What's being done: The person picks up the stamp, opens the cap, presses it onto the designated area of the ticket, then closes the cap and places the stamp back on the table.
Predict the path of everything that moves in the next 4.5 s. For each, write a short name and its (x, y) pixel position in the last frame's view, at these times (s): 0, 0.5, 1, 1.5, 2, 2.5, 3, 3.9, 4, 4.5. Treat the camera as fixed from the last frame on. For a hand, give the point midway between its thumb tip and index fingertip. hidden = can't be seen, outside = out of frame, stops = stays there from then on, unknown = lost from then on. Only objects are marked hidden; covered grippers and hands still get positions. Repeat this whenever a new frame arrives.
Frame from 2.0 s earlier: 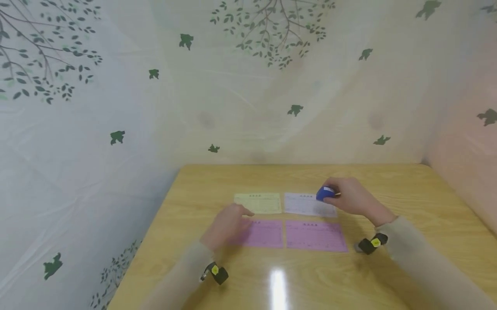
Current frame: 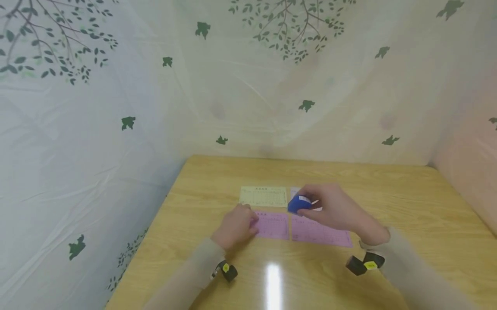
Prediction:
blue stamp: (299, 204) (291, 211) (288, 214) (284, 217) (282, 221) (281, 227) (279, 230) stops
right hand: (296, 208) (288, 216) (284, 219) (283, 220) (280, 225) (278, 230) stops

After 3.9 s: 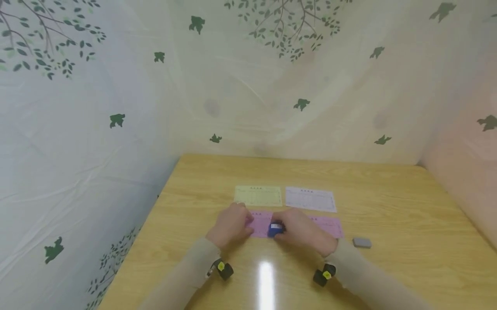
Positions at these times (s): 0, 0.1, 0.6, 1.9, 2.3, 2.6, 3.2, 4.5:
blue stamp: (276, 229) (276, 230) (275, 230) (277, 228) (283, 206) (292, 201) (303, 202) (318, 201)
left hand: (255, 226) (255, 226) (255, 226) (255, 224) (256, 225) (256, 223) (285, 220) (302, 231)
right hand: (272, 232) (272, 232) (274, 232) (275, 233) (281, 211) (290, 203) (301, 205) (315, 204)

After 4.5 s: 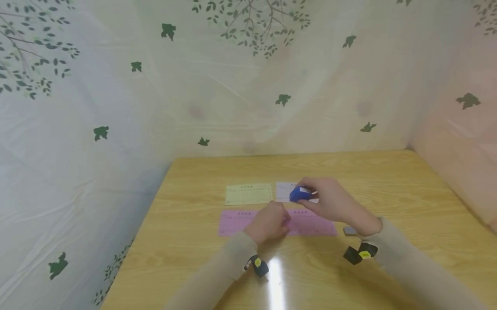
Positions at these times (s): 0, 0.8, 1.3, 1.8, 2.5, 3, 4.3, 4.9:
blue stamp: (300, 195) (333, 187) (344, 189) (343, 199) (335, 214) (332, 219) (329, 224) (329, 226)
right hand: (297, 198) (330, 191) (341, 193) (340, 203) (332, 219) (328, 223) (325, 227) (324, 228)

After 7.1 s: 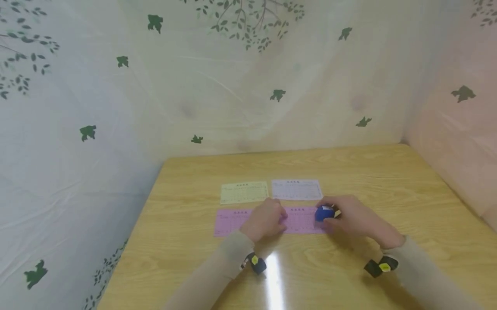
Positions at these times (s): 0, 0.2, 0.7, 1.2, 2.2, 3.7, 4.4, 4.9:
blue stamp: (325, 214) (329, 199) (343, 194) (358, 187) (378, 183) (398, 186) (365, 183) (342, 187)
gray stamp cap: hidden (350, 229) (350, 229) (350, 229) (355, 230) (332, 205) (310, 195) (312, 195)
left hand: (287, 223) (287, 223) (286, 224) (309, 222) (356, 231) (335, 207) (313, 198) (316, 199)
right hand: (320, 216) (325, 201) (335, 194) (352, 189) (372, 185) (394, 185) (358, 184) (335, 189)

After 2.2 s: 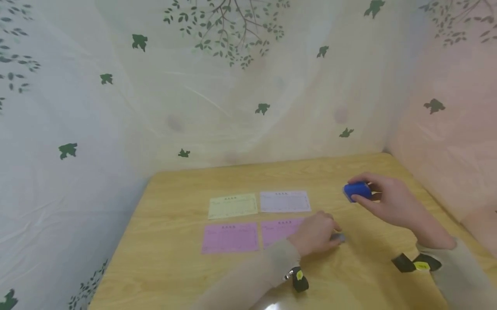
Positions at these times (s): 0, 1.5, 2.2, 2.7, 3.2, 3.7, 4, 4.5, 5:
blue stamp: (357, 191) (376, 193) (345, 191) (324, 196) (314, 202) (311, 205) stops
gray stamp cap: (339, 238) (316, 214) (293, 205) stops
left hand: (341, 237) (320, 215) (298, 208) (301, 208) stops
right hand: (352, 193) (372, 192) (339, 193) (318, 198) (309, 205) (306, 207) (306, 207) (304, 210) (303, 210)

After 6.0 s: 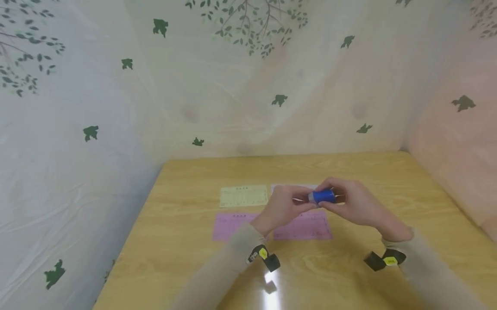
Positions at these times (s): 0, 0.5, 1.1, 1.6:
blue stamp: (324, 197) (329, 188) (345, 180) (357, 182)
gray stamp cap: (311, 197) (317, 192) (334, 184) (347, 187)
left hand: (319, 199) (305, 192) (274, 196) (260, 197)
right hand: (317, 201) (322, 192) (340, 183) (351, 184)

